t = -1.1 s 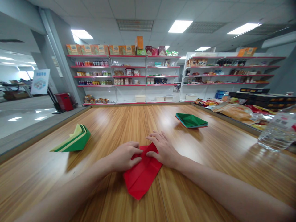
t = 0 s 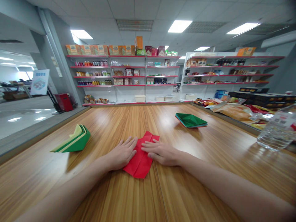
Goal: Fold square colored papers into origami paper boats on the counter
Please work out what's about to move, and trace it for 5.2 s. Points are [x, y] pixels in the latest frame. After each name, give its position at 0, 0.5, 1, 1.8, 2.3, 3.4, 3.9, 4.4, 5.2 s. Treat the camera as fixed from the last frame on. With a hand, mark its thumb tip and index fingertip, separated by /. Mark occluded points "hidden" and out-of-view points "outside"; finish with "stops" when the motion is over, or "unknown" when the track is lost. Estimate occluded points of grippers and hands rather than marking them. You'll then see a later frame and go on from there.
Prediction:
red origami paper: [142, 156] [142, 156] [142, 156] [144, 143] [139, 141] [142, 159] [142, 160] [140, 163] [135, 149]
right hand: [149, 156]/[141, 149] [160, 139]/[154, 138] [151, 171]/[143, 155] [151, 150]/[145, 148] [150, 148]/[146, 141] [148, 156]/[138, 150] [146, 159]/[138, 154] [148, 153]/[142, 146] [148, 152]/[145, 158]

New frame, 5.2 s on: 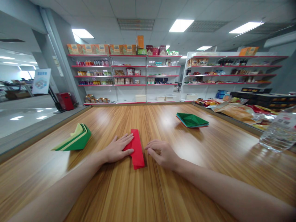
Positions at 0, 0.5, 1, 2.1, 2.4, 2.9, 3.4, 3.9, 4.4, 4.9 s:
red origami paper: [136, 149] [141, 150] [146, 144] [145, 161] [144, 160] [143, 162] [149, 147] [147, 154] [147, 157] [150, 156]
left hand: [134, 150]/[135, 136] [138, 155]/[139, 136] [144, 149]/[147, 133] [141, 154]/[144, 156] [140, 152]/[147, 146] [143, 154]/[147, 150] [143, 152]/[146, 138] [144, 149]/[146, 138] [141, 149]/[150, 142] [144, 152]/[154, 145]
right hand: [149, 151]/[146, 157] [148, 153]/[142, 152] [151, 154]/[144, 140] [151, 153]/[145, 150] [151, 152]/[144, 152] [147, 160]/[140, 161] [154, 137]/[151, 139] [149, 144]/[147, 146] [148, 148]/[149, 151] [155, 139]/[153, 143]

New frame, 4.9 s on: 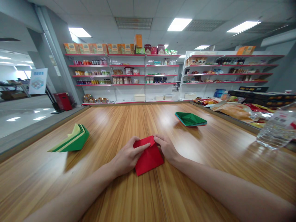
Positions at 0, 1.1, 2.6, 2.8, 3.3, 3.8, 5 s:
red origami paper: [148, 155] [141, 147] [143, 152] [143, 156] [143, 160] [142, 157] [142, 147]
left hand: [142, 152]/[152, 145] [139, 150]/[142, 148] [138, 148]/[139, 152] [138, 145]/[137, 150] [139, 148]/[142, 148] [140, 150]/[139, 149] [138, 140]/[135, 134]
right hand: [153, 138]/[151, 142] [146, 154]/[146, 155] [146, 149]/[143, 152] [147, 146]/[145, 151] [147, 149]/[146, 146] [145, 151]/[149, 148] [149, 140]/[148, 141]

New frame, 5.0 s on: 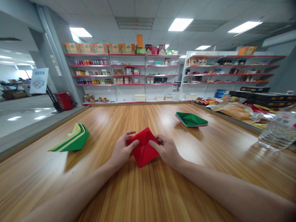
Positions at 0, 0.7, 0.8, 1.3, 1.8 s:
red origami paper: [143, 147] [137, 137] [137, 138] [131, 153] [135, 161]
left hand: [139, 140]/[136, 134] [135, 134]/[137, 132] [134, 133]/[137, 132] [135, 141]/[139, 143] [139, 146]/[140, 150]
right hand: [150, 141]/[149, 141] [143, 164]/[136, 150] [143, 169]/[135, 152] [148, 160]/[136, 150] [147, 163]/[140, 167]

